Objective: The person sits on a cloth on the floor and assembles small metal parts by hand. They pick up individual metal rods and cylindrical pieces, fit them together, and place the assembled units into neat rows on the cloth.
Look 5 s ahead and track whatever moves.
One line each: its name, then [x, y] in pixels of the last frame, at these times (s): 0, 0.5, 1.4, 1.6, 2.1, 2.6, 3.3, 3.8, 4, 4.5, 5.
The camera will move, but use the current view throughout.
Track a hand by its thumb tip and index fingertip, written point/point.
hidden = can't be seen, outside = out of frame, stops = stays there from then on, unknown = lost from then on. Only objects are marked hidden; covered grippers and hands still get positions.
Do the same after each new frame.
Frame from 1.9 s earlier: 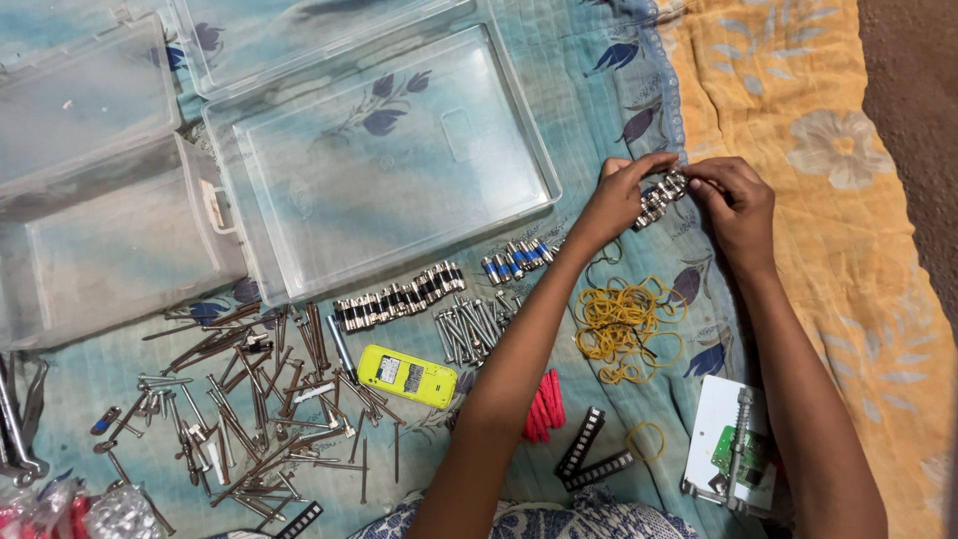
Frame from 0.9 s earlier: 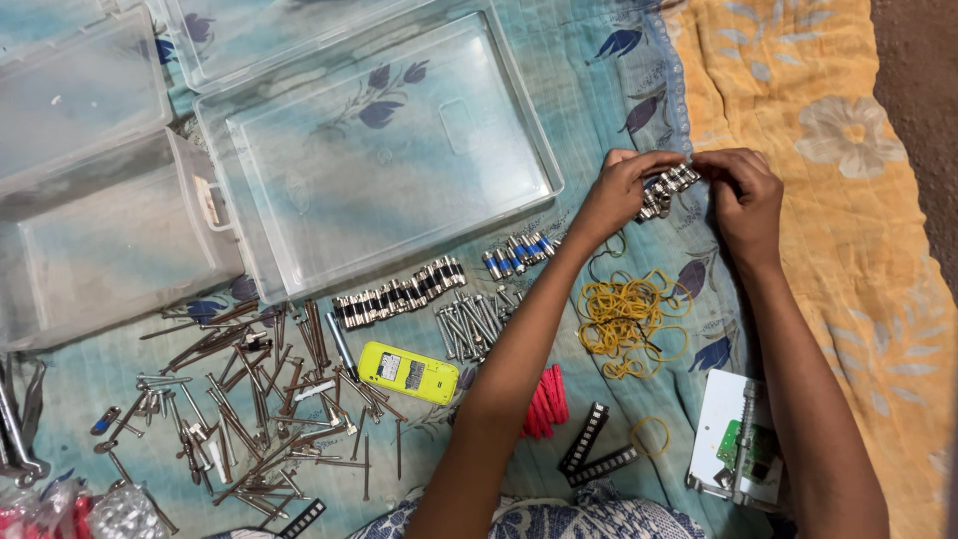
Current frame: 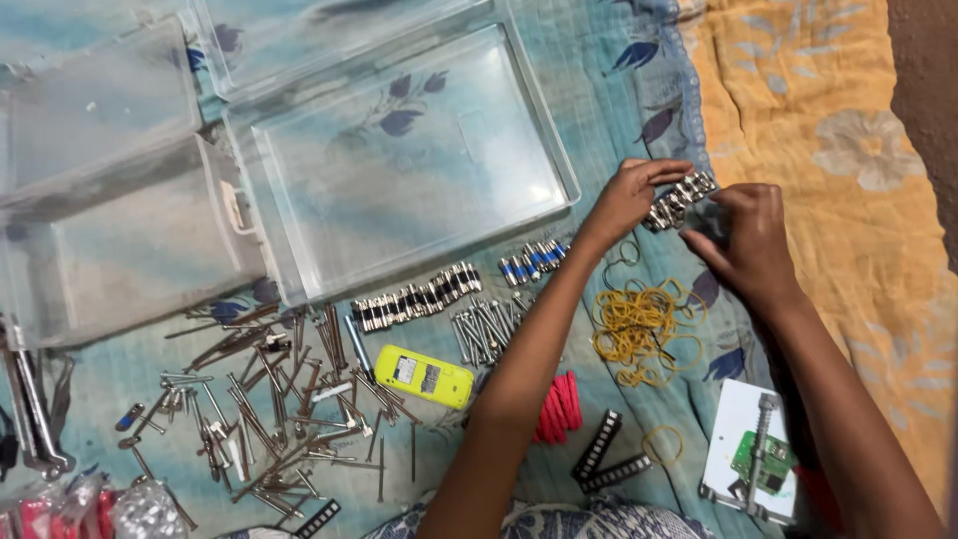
right hand: [687, 238]/[719, 199] [684, 227]/[693, 205] [684, 228]/[683, 207] [682, 223]/[686, 207] [691, 233]/[671, 214] [690, 226]/[699, 210] [677, 230]/[699, 211] [689, 222]/[707, 210] [682, 216]/[698, 205] [687, 216]/[698, 201] [678, 234]/[692, 214]

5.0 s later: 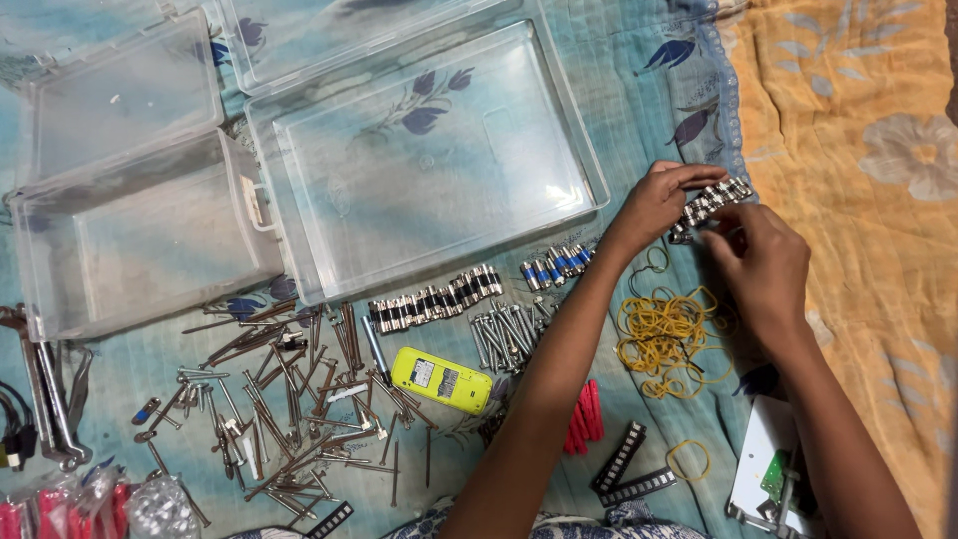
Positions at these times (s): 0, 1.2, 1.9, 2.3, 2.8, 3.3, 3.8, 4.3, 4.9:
left hand: [674, 195]/[720, 174] [675, 196]/[717, 176] [674, 210]/[720, 184] [680, 201]/[721, 176] [682, 191]/[723, 168] [685, 199]/[729, 176] [683, 198]/[725, 178] [689, 190]/[728, 165] [541, 316]/[564, 298]
right hand: [704, 236]/[720, 216] [680, 249]/[692, 240] [680, 237]/[700, 236] [714, 238]/[731, 243] [793, 233]/[797, 239] [773, 242]/[791, 215] [760, 220]/[763, 175] [780, 204]/[798, 177] [858, 223]/[870, 205]

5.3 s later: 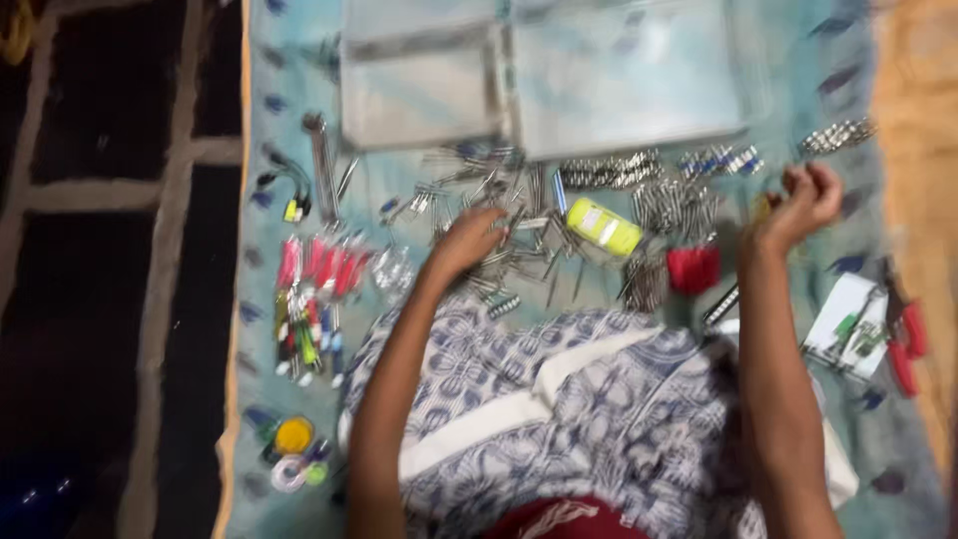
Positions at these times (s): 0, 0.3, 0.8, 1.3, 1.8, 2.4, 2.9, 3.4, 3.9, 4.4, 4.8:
handful of small silver metal pieces: hidden hidden hidden hidden hidden hidden hidden hidden [497, 227] [524, 232] [546, 236]
left hand: [501, 234]/[500, 218] [393, 244]/[388, 233] [421, 234]/[423, 233] [434, 227]/[438, 230] [398, 213]/[401, 215] [409, 210]/[408, 202] [418, 209]/[412, 204] [422, 202]/[420, 206] [481, 220]/[481, 217] [498, 194]/[500, 188] [491, 192]/[494, 186]
right hand: [801, 176]/[810, 168] [612, 191]/[613, 183] [494, 231]/[488, 226] [455, 238]/[441, 222] [454, 240]/[455, 225] [480, 216]/[478, 207] [455, 222]/[450, 221] [435, 212]/[436, 203] [513, 204]/[498, 212] [541, 168]/[544, 166] [520, 169]/[531, 176]

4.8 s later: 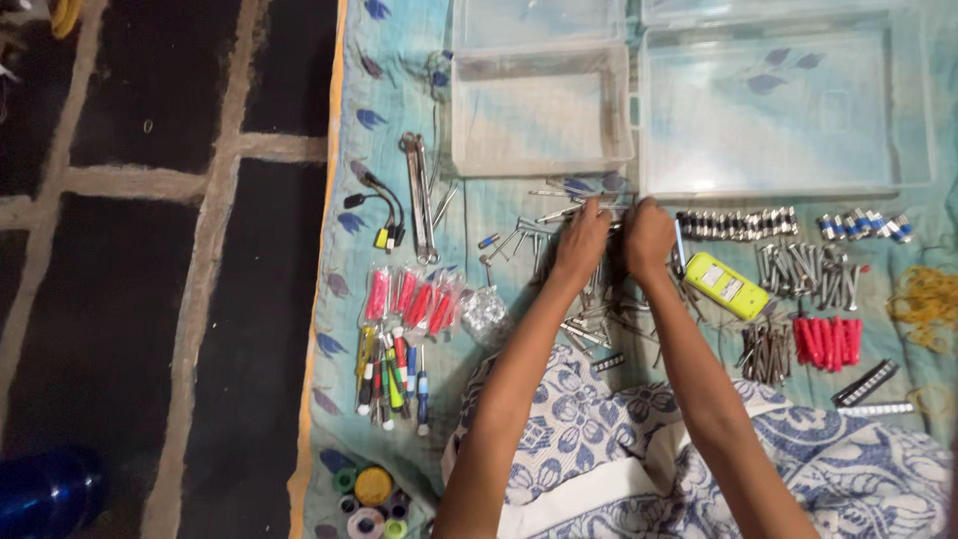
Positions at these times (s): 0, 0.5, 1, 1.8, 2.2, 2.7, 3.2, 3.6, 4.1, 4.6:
handful of small silver metal pieces: [664, 287] [704, 301] hidden hidden hidden hidden hidden hidden hidden [735, 316]
left hand: [601, 226]/[603, 219] [606, 224]/[607, 216] [602, 221]/[599, 216] [582, 296]/[583, 297] [585, 286]/[589, 291] [592, 288]/[593, 288] [590, 288]/[592, 288] [588, 286]/[592, 286] [608, 292]/[610, 291] [593, 286]/[596, 287]
right hand: [633, 204]/[643, 213] [710, 274]/[705, 276] [624, 254]/[633, 250] [637, 259]/[652, 254] [646, 269]/[653, 268] [636, 268]/[653, 270] [674, 259]/[671, 259] [704, 301]/[700, 312] [654, 319]/[665, 317] [728, 291]/[718, 303]

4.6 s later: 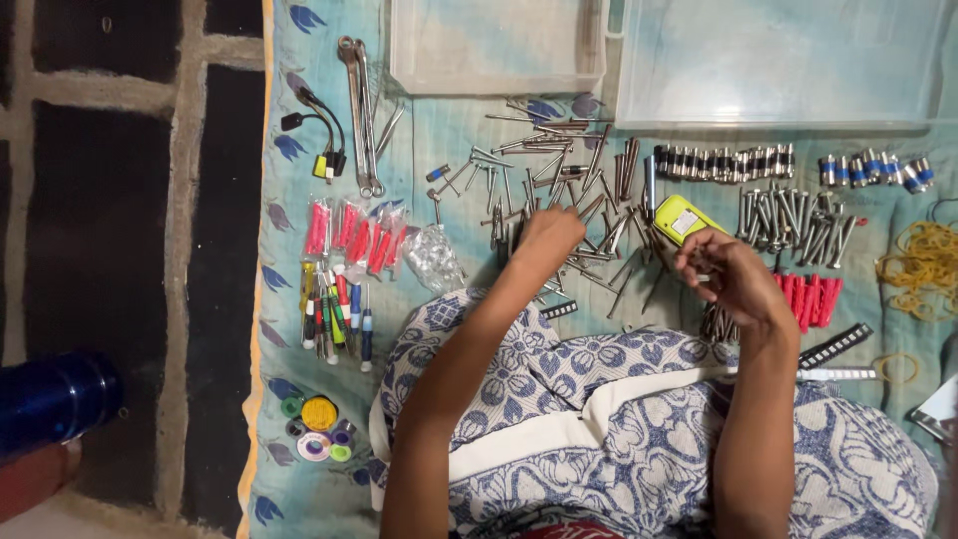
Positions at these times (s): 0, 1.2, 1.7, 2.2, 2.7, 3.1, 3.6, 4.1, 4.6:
handful of small silver metal pieces: [707, 274] hidden hidden hidden hidden hidden hidden [679, 263] hidden
left hand: [560, 233]/[565, 233] [562, 233]/[567, 232] [543, 224]/[553, 225] [553, 233]/[563, 234] [554, 234]/[561, 234] [560, 241]/[558, 235] [551, 254]/[557, 253] [550, 260]/[552, 258] [578, 235]/[586, 222]
right hand: [702, 245]/[689, 258] [653, 255]/[661, 246] [641, 263]/[662, 250] [645, 255]/[658, 247] [648, 255]/[636, 246] [623, 250]/[626, 265] [583, 263]/[601, 259] [689, 239]/[674, 247] [616, 254]/[621, 250]

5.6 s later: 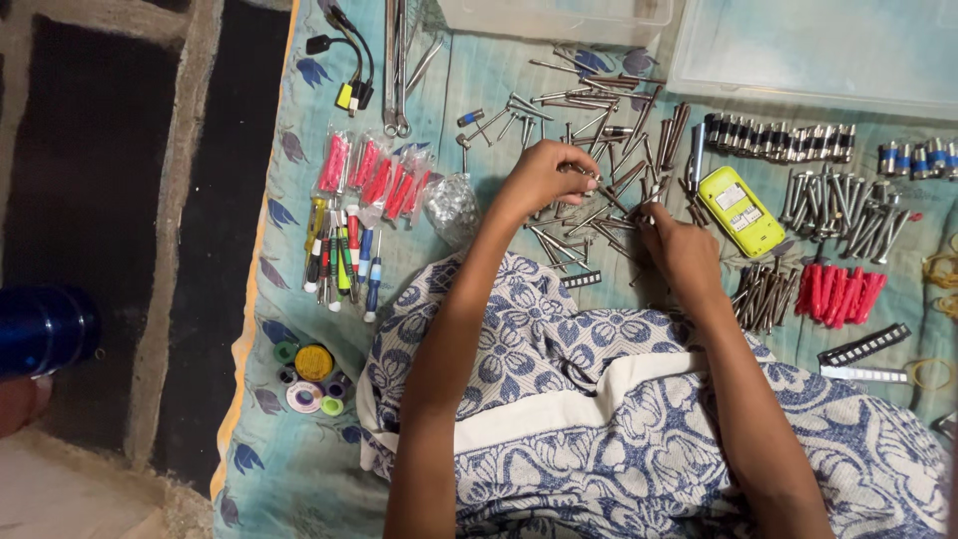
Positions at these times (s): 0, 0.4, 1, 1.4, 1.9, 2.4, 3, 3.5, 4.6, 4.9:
handful of small silver metal pieces: hidden hidden [677, 241] [668, 231] [663, 238] [707, 225] hidden hidden [672, 235] [801, 242]
left hand: [592, 184]/[599, 173] [611, 211]/[617, 204] [667, 245]/[671, 230] [671, 251]/[675, 235] [622, 219]/[628, 203] [460, 125]/[463, 126] [518, 135]/[510, 116] [550, 217]/[556, 215] [675, 236]/[692, 211] [780, 270]/[794, 254]
right hand: [645, 229]/[648, 212] [643, 235]/[645, 216] [681, 215]/[674, 215] [683, 217]/[663, 208] [676, 203]/[652, 214] [726, 195]/[707, 198] [543, 316]/[531, 292] [550, 339]/[526, 313] [677, 209]/[658, 210] [834, 225]/[813, 217]

